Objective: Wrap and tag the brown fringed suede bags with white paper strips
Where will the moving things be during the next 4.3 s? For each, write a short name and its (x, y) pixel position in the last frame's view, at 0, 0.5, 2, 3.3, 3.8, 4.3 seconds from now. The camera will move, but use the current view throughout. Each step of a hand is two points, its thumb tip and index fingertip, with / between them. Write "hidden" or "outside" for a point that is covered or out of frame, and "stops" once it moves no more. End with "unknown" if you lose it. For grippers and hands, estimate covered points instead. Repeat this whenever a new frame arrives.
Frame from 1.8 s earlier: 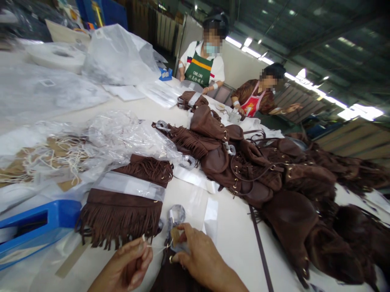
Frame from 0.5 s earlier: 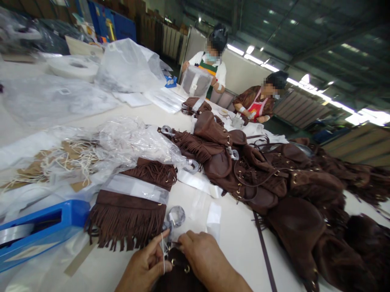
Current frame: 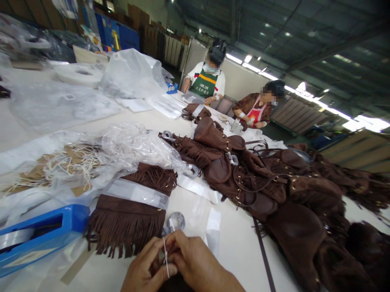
brown fringed suede bag: (177, 284) (177, 284) (177, 284) (180, 291) outside outside
brown hang tag with white string: (166, 255) (162, 264) (170, 253) (150, 274) (118, 284) (118, 284)
left hand: (173, 265)/(171, 239) (168, 270)/(174, 244) (168, 270)/(170, 268) (156, 259)/(158, 256) unknown
right hand: (177, 258)/(164, 245) (167, 267)/(158, 259) (181, 243)/(181, 239) (171, 291)/(177, 247) outside/(174, 250) (231, 261)/(223, 244)

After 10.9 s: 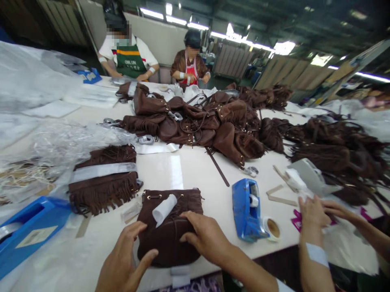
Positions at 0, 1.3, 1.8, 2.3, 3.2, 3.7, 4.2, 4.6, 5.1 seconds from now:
brown fringed suede bag: (169, 227) (165, 239) (166, 241) (168, 234) (174, 228) (175, 225) (178, 221) stops
left hand: (152, 247)/(147, 226) (152, 247)/(149, 230) (152, 243)/(152, 231) (150, 247)/(150, 235) (147, 242)/(154, 241) (158, 263)/(169, 254) (153, 261)/(164, 250) (152, 250)/(159, 241) (156, 195)/(152, 197)
right hand: (183, 243)/(180, 221) (161, 227)/(160, 224) (152, 224)/(147, 220) (195, 240)/(191, 222) (200, 241)/(183, 240) (199, 243)/(182, 240) (196, 244)/(181, 236) (181, 262)/(177, 247) (181, 262)/(169, 249)

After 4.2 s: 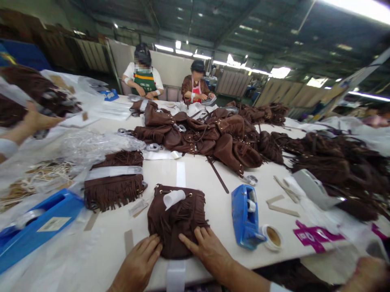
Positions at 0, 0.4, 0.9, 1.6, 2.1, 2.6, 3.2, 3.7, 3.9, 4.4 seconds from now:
left hand: (152, 256)/(163, 247) (152, 245)/(159, 239) (158, 196)/(155, 199) (154, 225)/(153, 221) (155, 229)/(157, 218) (156, 227)/(155, 226) (151, 238)/(150, 233) (144, 238)/(149, 241) (140, 244)/(141, 252) (142, 243)/(149, 236)
right hand: (194, 246)/(180, 236) (179, 262)/(175, 246) (178, 259)/(167, 246) (183, 239)/(175, 234) (159, 201)/(149, 191) (161, 194)/(156, 183) (160, 194)/(155, 183) (161, 196)/(156, 187) (161, 197)/(156, 187) (159, 195)/(155, 186)

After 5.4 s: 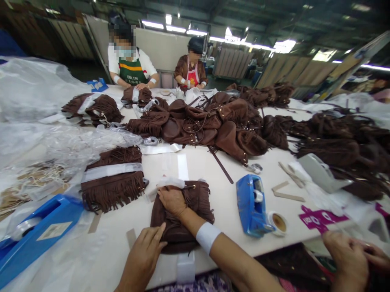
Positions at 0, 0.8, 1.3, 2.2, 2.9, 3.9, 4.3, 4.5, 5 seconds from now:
brown fringed suede bag: (180, 217) (183, 216) (185, 212) (187, 214) (189, 215) (190, 209) (188, 212) (189, 211) (189, 207)
left hand: (162, 245)/(165, 228) (159, 250)/(168, 237) unknown
right hand: (159, 193)/(157, 185) (183, 245)/(177, 236) (192, 267)/(185, 245) (208, 234)/(207, 232) (204, 180)/(203, 178) (224, 210)/(219, 203) (218, 257)/(214, 253) (225, 235)/(219, 232) (219, 222)/(215, 221)

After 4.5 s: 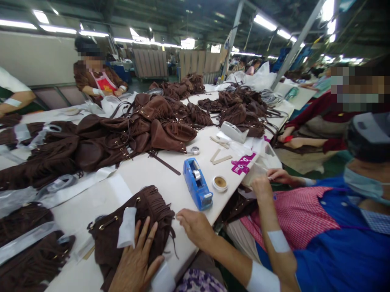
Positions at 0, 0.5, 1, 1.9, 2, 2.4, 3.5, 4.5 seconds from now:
brown fringed suede bag: (133, 235) (132, 231) (132, 231) (131, 236) (130, 239) (127, 237) (131, 243) (133, 234)
left hand: (159, 252)/(157, 226) (149, 254)/(157, 230) (146, 254)/(156, 234) (136, 248)/(136, 253) (136, 249)/(137, 251) (141, 251)/(144, 231) (150, 262)/(156, 239) (151, 260)/(164, 241)
right hand: (176, 230)/(172, 231) (172, 221)/(168, 222) (175, 216)/(172, 218) (163, 238)/(167, 232) (165, 237)/(168, 233) (160, 235)/(164, 224) (169, 244)/(165, 236) (134, 190)/(142, 188)

